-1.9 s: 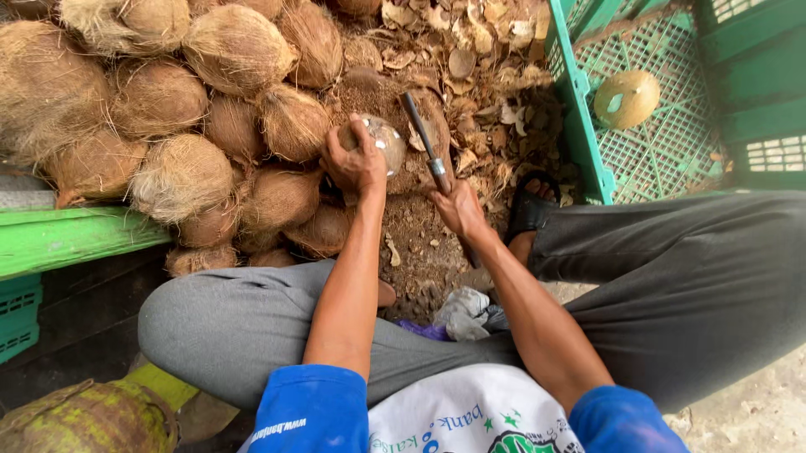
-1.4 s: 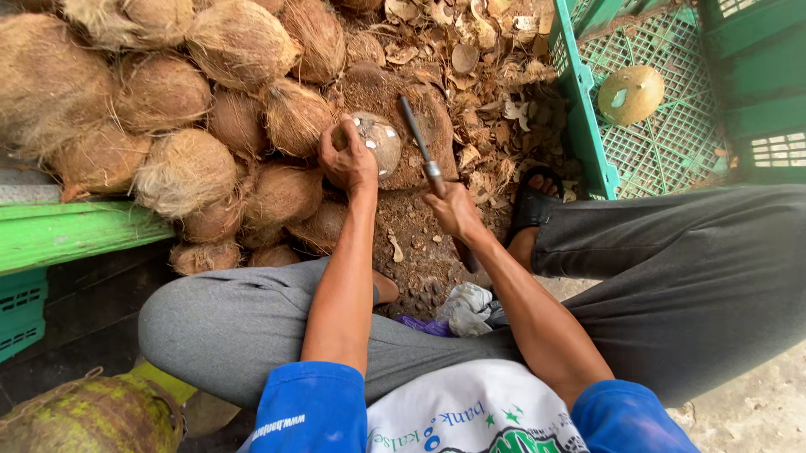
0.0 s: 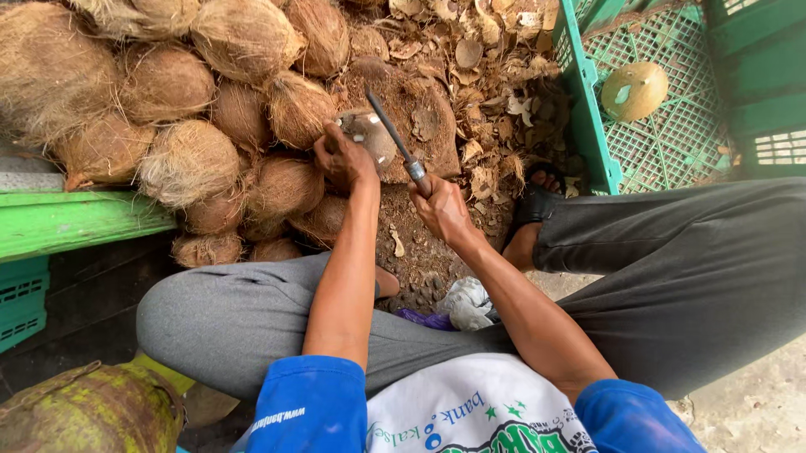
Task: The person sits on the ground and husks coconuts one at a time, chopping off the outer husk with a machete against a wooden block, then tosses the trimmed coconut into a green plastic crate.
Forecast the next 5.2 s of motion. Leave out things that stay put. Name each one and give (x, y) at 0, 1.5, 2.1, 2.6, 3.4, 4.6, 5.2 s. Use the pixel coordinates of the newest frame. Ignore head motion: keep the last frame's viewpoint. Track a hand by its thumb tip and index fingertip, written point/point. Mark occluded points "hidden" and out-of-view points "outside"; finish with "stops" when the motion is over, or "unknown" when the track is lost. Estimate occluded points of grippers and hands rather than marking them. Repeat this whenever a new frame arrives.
smooth brown coconut with white chipped spots: (365, 141) (366, 147) (361, 144) (380, 129) (377, 133) (371, 147) (380, 141)
machete with dark blade and wooden handle: (414, 170) (423, 171) (442, 148) (434, 146) (443, 161) (435, 163) (444, 148)
left hand: (326, 123)/(341, 136) (326, 123)/(338, 136) (344, 114)/(329, 136) (369, 85)/(369, 115) (361, 92)/(369, 108) (360, 114)/(330, 128) (364, 107)/(364, 125)
right hand: (418, 186)/(421, 196) (418, 195)/(427, 204) (443, 175)/(446, 177) (425, 168)/(437, 182) (423, 164)/(438, 187) (433, 192)/(450, 197) (427, 170)/(440, 186)

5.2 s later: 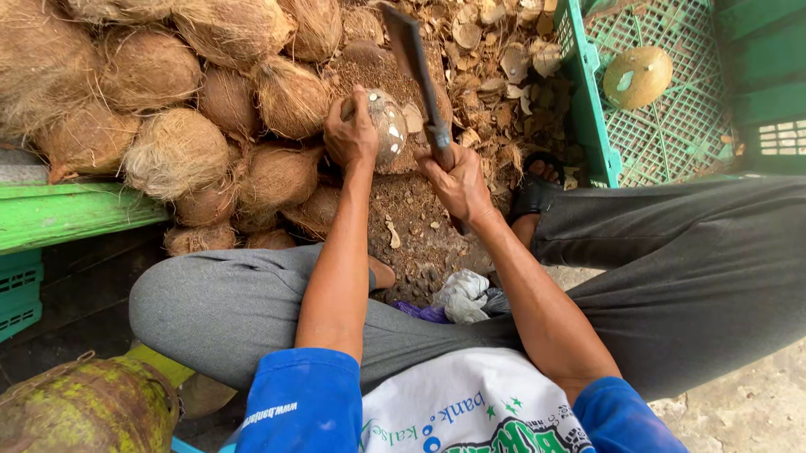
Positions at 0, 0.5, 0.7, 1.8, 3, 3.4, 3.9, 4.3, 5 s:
machete with dark blade and wooden handle: (440, 136) (435, 148) (428, 153) (424, 155) (432, 146) (418, 151) (429, 132) (433, 137) (419, 143)
left hand: (357, 92)/(357, 111) (363, 95)/(357, 115) (361, 94)/(352, 111) (360, 102)/(341, 99) (345, 105)/(335, 100) (367, 119)/(329, 115) (337, 95)/(348, 108) (339, 97)/(345, 103) (347, 99)/(351, 106)
right hand: (421, 159)/(435, 176) (425, 160)/(433, 176) (420, 176)/(434, 190) (418, 179)/(430, 192) (418, 166)/(426, 180) (411, 173)/(421, 179) (416, 156)/(424, 158) (413, 150)/(420, 166) (409, 157)/(418, 175)

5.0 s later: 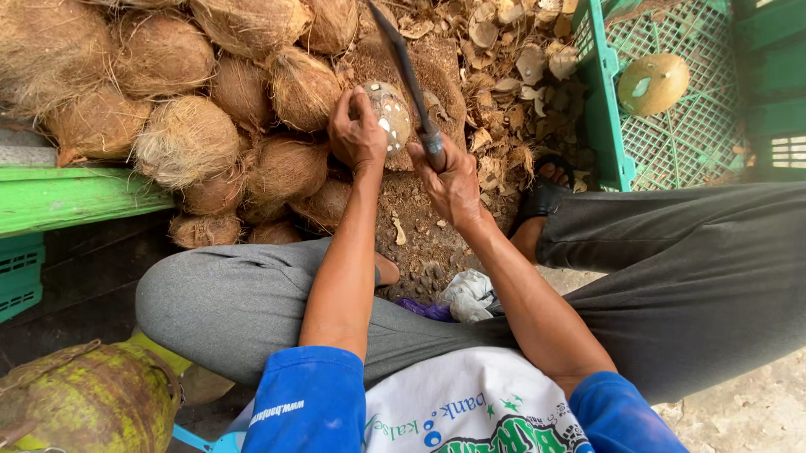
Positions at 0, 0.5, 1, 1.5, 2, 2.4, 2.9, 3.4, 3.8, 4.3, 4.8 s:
machete with dark blade and wooden handle: (431, 141) (424, 138) (428, 135) (442, 133) (436, 148) (424, 151) (428, 153) (447, 134) (438, 125) (447, 128) (435, 134)
left hand: (359, 93)/(361, 100) (366, 92)/(364, 97) (362, 89)/(359, 93) (364, 88)/(366, 97) (366, 85)/(355, 83) (355, 103)/(349, 100) (350, 98)/(350, 95) (376, 122)/(349, 106) (360, 98)/(346, 96) (365, 88)/(364, 91) (372, 85)/(369, 90)
right hand: (420, 155)/(428, 173) (421, 155)/(429, 172) (429, 165)/(431, 170) (429, 151)/(431, 165) (428, 167)/(431, 174) (425, 164)/(425, 173) (418, 181)/(425, 191) (450, 156)/(447, 164) (425, 149)/(442, 167) (427, 148)/(436, 163) (427, 159)/(431, 173)

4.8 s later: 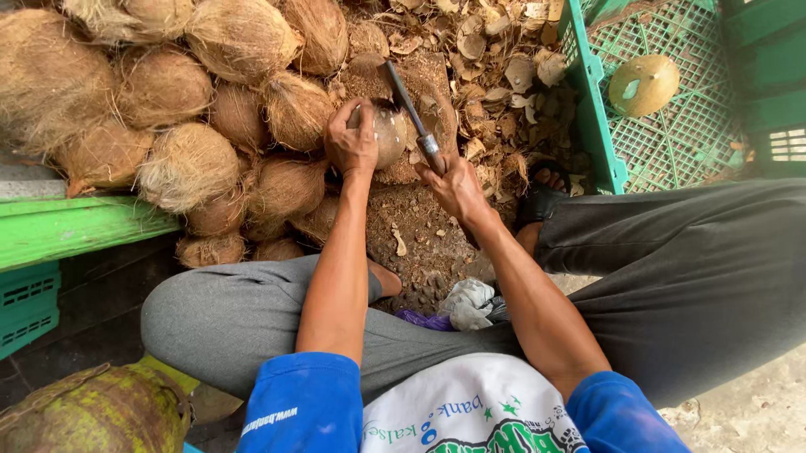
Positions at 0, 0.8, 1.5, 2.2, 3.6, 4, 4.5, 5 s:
smooth brown coconut with white chipped spots: (375, 135) (365, 146) (362, 142) (366, 144) (363, 142) (363, 141) (362, 145) (370, 143)
machete with dark blade and wooden handle: (428, 145) (419, 163) (417, 147) (419, 157) (435, 135) (420, 146) (423, 156) (420, 162)
left hand: (365, 101)/(363, 105) (342, 117)/(342, 128) (339, 114)/(345, 126) (347, 113)/(351, 116) (349, 116)/(323, 115) (354, 116)/(337, 119) (358, 111)/(334, 130) (356, 110)/(348, 126)

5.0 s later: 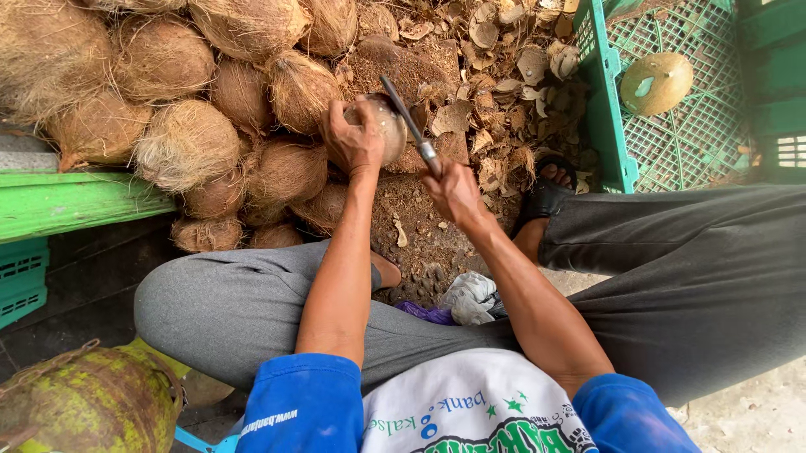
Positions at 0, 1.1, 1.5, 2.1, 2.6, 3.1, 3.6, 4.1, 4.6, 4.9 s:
machete with dark blade and wooden handle: (426, 151) (438, 140) (444, 140) (432, 153) (438, 148) (438, 146) (442, 145) (443, 143) (433, 148) (436, 143)
left hand: (363, 94)/(354, 111) (380, 96)/(370, 107) (378, 100)/(368, 109) (357, 101)/(355, 113) (350, 102)/(352, 119) (371, 98)/(363, 109) (372, 94)/(364, 100) (376, 96)/(367, 105) (390, 110)/(358, 86) (400, 134)/(360, 85)
right hand: (428, 170)/(428, 181) (431, 165)/(436, 180) (431, 159)/(441, 177) (432, 178)/(430, 187) (435, 177)/(438, 182) (430, 168)/(432, 181) (432, 174)/(447, 183) (428, 161)/(435, 173) (422, 175)/(431, 186) (425, 169)/(440, 179)

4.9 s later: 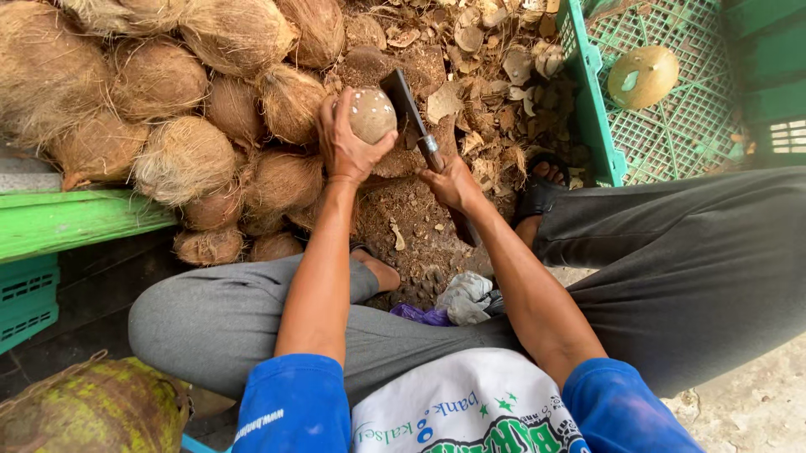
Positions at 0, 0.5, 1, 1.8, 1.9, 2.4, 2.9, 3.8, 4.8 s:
smooth brown coconut with white chipped spots: (365, 121) (378, 129) (362, 127) (368, 130) (368, 129) (365, 133) (363, 134) (375, 124) (361, 139)
machete with dark blade and wooden handle: (427, 145) (448, 136) (437, 124) (429, 149) (434, 145) (461, 136) (471, 97) (431, 135) (429, 136)
left hand: (391, 137)/(349, 91) (391, 128)/(361, 98) (367, 89)/(343, 99) (367, 97)/(358, 108) (363, 103)/(354, 107) (356, 118)/(352, 99) (377, 142)/(349, 113) (371, 91)/(363, 91) (350, 129)/(346, 109)
right hand: (418, 170)/(433, 179) (448, 160)/(458, 171) (430, 148)/(448, 166) (431, 172)/(429, 179) (439, 171)/(443, 181) (465, 164)/(478, 166) (459, 128)/(473, 142) (428, 161)/(438, 173) (429, 160)/(436, 172)

